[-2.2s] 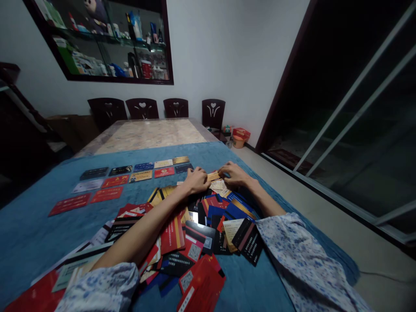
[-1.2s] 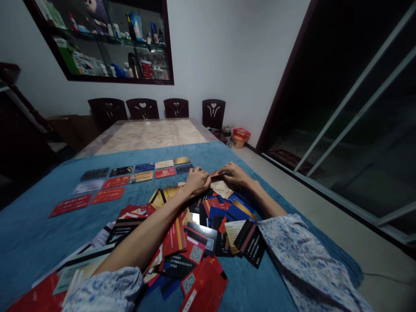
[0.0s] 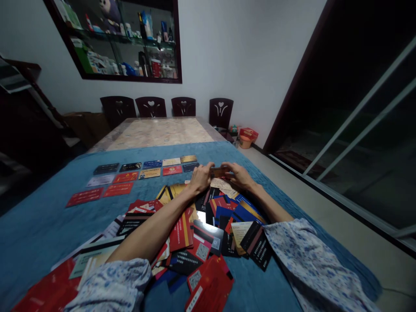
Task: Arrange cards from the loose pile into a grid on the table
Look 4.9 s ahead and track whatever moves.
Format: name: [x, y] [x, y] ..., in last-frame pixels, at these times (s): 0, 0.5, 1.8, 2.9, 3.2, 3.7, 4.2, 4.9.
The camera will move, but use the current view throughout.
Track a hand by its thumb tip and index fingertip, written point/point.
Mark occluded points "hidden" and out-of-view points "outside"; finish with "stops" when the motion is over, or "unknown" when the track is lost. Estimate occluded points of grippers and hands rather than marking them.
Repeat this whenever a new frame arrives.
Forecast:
orange-tan card: [220, 172] [220, 171] [211, 173] [186, 178] [174, 176] [159, 176] [151, 174] [149, 175]
left hand: [209, 174]/[214, 167] [207, 173]/[213, 167] [199, 180]/[205, 170] [177, 185]/[181, 179] [166, 184]/[169, 178] [151, 183]/[155, 177] [141, 182]/[147, 175] [141, 182]/[145, 178]
right hand: [225, 175]/[220, 167] [227, 176]/[219, 165] [215, 178]/[211, 166] [195, 183]/[193, 175] [183, 182]/[182, 175] [168, 182]/[169, 176] [158, 180]/[160, 173] [158, 180]/[160, 175]

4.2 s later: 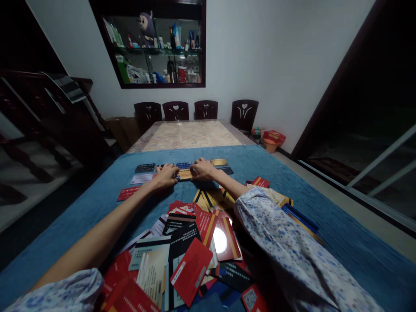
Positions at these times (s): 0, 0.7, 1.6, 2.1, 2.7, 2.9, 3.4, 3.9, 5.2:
gold card with black stripe: hidden hidden hidden [208, 192] [208, 192] [205, 192] [205, 191] [203, 186] [199, 184]
left hand: [175, 181]/[180, 175] [174, 181]/[178, 178] [175, 179]/[180, 177] [197, 193]/[207, 190] [190, 200]/[208, 194] [195, 197]/[205, 193] [198, 196]/[201, 194] [191, 187]/[198, 188] [189, 190]/[194, 179]
right hand: [191, 180]/[192, 174] [191, 180]/[191, 176] [191, 177]/[189, 171] [208, 180]/[203, 176] [212, 188]/[209, 185] [209, 193]/[208, 188] [208, 197]/[207, 190] [211, 186]/[207, 187] [211, 187]/[201, 174]

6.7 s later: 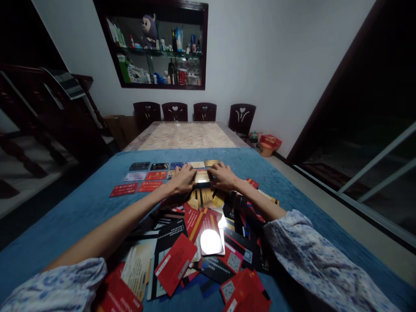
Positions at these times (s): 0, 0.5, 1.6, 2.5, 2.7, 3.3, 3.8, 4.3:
gold card with black stripe: [203, 176] [210, 166] [214, 161] stops
left hand: [194, 183]/[197, 177] [204, 174]/[205, 169] [205, 167]/[207, 165] [205, 168]/[207, 166] [206, 167]/[207, 164] [207, 165]/[212, 163] [225, 181]/[232, 177] [245, 192]/[247, 195]
right hand: [212, 183]/[207, 174] [220, 172]/[215, 166] [221, 166]/[218, 164] [221, 166]/[216, 162] [221, 165]/[216, 162] [231, 167]/[223, 165] [240, 173]/[231, 173] [248, 181]/[244, 181]

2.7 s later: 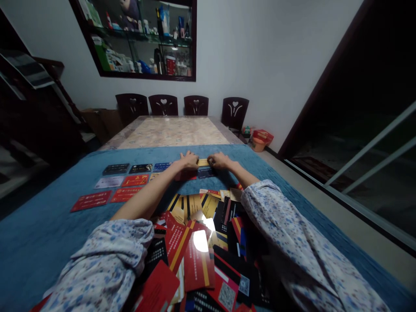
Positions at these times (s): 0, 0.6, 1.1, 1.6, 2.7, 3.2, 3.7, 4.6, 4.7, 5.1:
cream card: hidden [234, 195] [234, 195] hidden [233, 190] [232, 190] [229, 184] [230, 181] [230, 179] [231, 177]
left hand: [195, 168]/[197, 164] [197, 166]/[202, 163] [216, 185]/[224, 180] [239, 198]/[241, 201] [226, 189]/[227, 191] [225, 186]/[228, 188] [218, 183]/[224, 186] [217, 182]/[224, 180] [218, 182]/[223, 181] [217, 180]/[223, 178]
right hand: [212, 165]/[207, 161] [223, 167]/[214, 165] [232, 175]/[223, 174] [242, 183]/[237, 184] [240, 194]/[236, 191] [240, 188]/[236, 189] [238, 181]/[236, 186] [239, 183]/[235, 184] [239, 181]/[235, 182] [239, 177]/[235, 175]

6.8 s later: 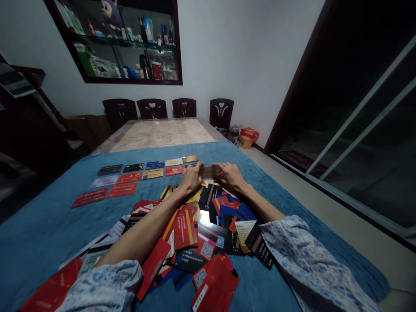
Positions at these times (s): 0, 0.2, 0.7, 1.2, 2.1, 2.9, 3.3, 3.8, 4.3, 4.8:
cream card: [208, 172] [208, 172] [209, 172] [210, 172] [202, 172] [181, 164] [175, 162] stops
left hand: [198, 175]/[204, 170] [199, 176]/[204, 169] [201, 177]/[204, 168] [202, 178]/[204, 170] [193, 179]/[196, 173] [176, 171]/[176, 168] [168, 170]/[169, 166] [166, 168]/[168, 165] [167, 168]/[169, 167] [166, 168]/[167, 168]
right hand: [219, 175]/[212, 166] [220, 175]/[212, 166] [218, 176]/[213, 165] [218, 177]/[214, 168] [210, 178]/[207, 170] [190, 170]/[188, 164] [185, 167]/[184, 164] stops

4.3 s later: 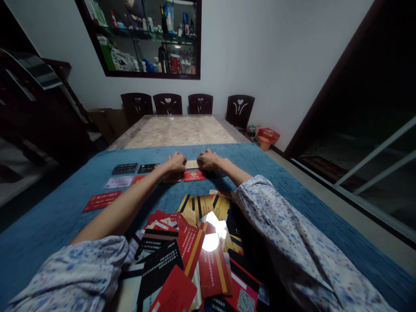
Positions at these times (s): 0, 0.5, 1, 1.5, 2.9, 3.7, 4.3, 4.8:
left hand: [183, 170]/[185, 169] [183, 170]/[184, 170] [182, 170]/[184, 169] [182, 170]/[184, 170] [215, 183]/[225, 177] [245, 193]/[249, 196] [245, 191]/[244, 193] [247, 188]/[242, 191]
right hand: [202, 168]/[200, 167] [201, 168]/[198, 167] [202, 168]/[198, 167] [202, 167]/[197, 165] [251, 171]/[234, 167] [268, 187]/[248, 181] [269, 188]/[247, 183] [259, 183]/[249, 182]

